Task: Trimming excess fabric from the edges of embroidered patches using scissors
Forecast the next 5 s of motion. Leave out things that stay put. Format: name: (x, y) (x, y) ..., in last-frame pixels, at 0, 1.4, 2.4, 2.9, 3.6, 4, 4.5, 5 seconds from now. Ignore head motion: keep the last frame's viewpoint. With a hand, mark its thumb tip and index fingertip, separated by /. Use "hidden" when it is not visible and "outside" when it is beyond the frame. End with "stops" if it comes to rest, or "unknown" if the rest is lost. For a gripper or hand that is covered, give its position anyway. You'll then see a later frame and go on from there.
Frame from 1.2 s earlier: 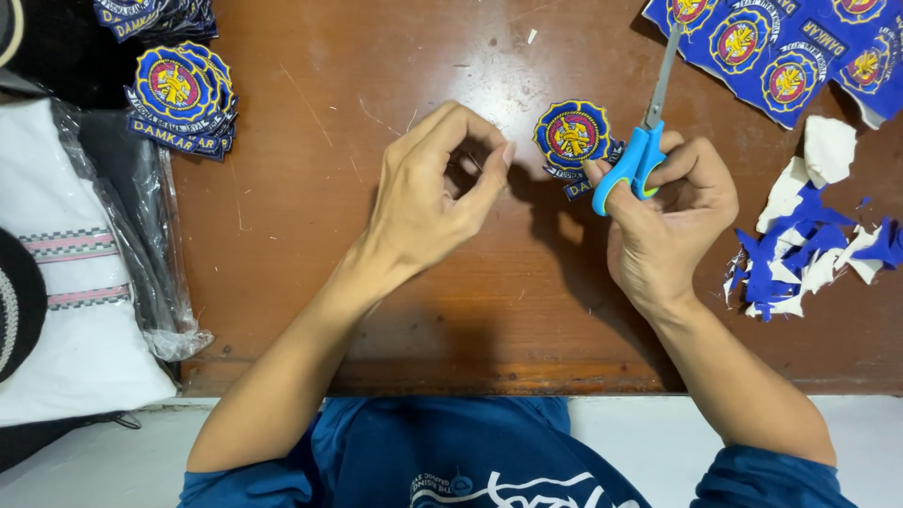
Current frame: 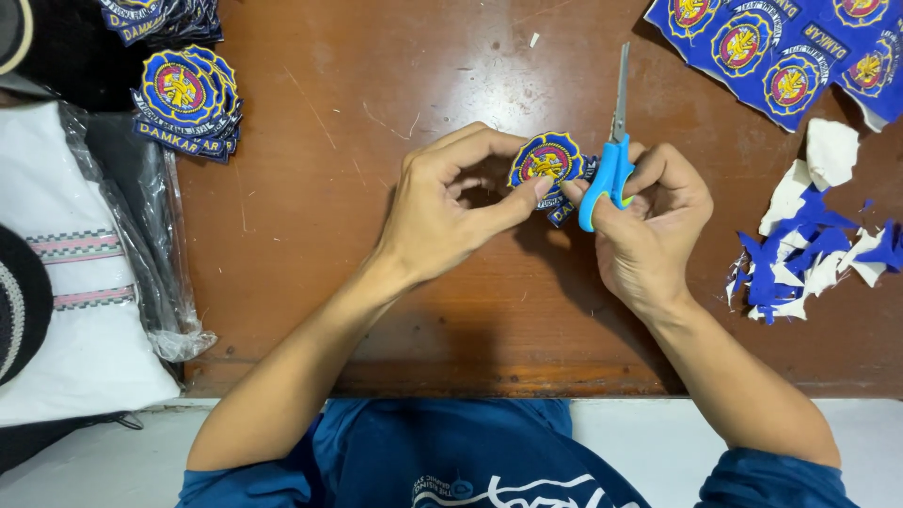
blue-handled scissors: (617, 145) (557, 204) (617, 141) (631, 141) (614, 142) (620, 139) (612, 148) (602, 151)
blue embroidered DAMKAR patch: (552, 174) (497, 133) (542, 192) (527, 170) (547, 179) (554, 169) (554, 166) (547, 171)
left hand: (544, 186)/(541, 163) (498, 141)/(497, 126) (540, 191)/(541, 186) (523, 168)/(518, 167) (542, 175)/(545, 172) (548, 174)/(549, 162) (547, 182)/(550, 174) (538, 179)/(535, 181)
right hand: (575, 188)/(634, 210) (593, 259)/(575, 278) (571, 189)/(632, 203) (576, 186)/(626, 200) (569, 191)/(632, 207) (576, 187)/(636, 205) (565, 191)/(626, 215) (560, 195)/(619, 219)

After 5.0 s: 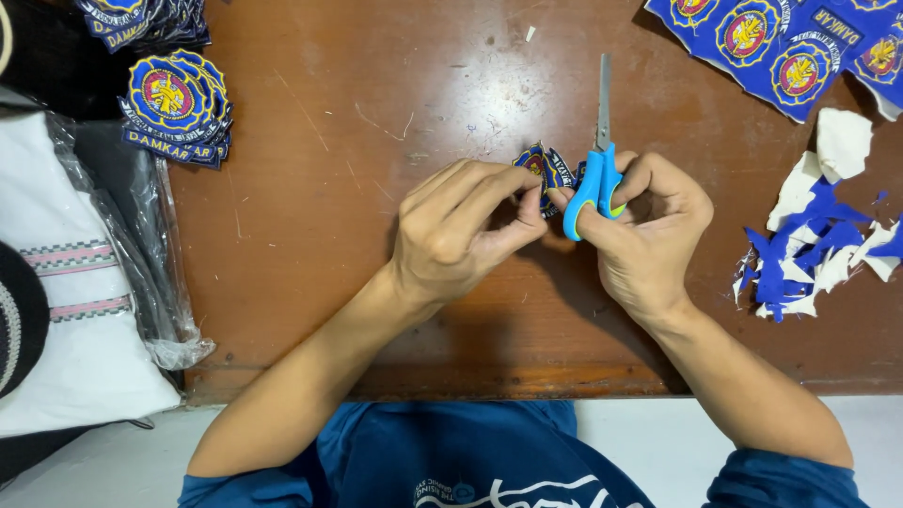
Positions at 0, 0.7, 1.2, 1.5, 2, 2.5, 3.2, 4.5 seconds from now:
blue-handled scissors: (601, 151) (599, 151) (608, 138) (606, 135) (555, 162) (550, 163) (571, 160) (523, 214)
blue embroidered DAMKAR patch: (543, 174) (542, 166) (546, 164) (536, 169) (474, 125) (475, 135) (475, 124) (467, 115)
left hand: (534, 183)/(530, 186) (533, 180)/(533, 179) (520, 171)/(518, 170) (537, 182)/(518, 106) (474, 134)/(439, 80) (478, 141)/(451, 92) (473, 133)/(469, 101) (472, 149)/(476, 104)
right hand: (558, 197)/(620, 221) (565, 201)/(618, 220) (573, 190)/(626, 208) (568, 186)/(623, 204) (552, 192)/(617, 188) (555, 192)/(603, 183) (552, 223)/(584, 207) (558, 278)/(516, 265)

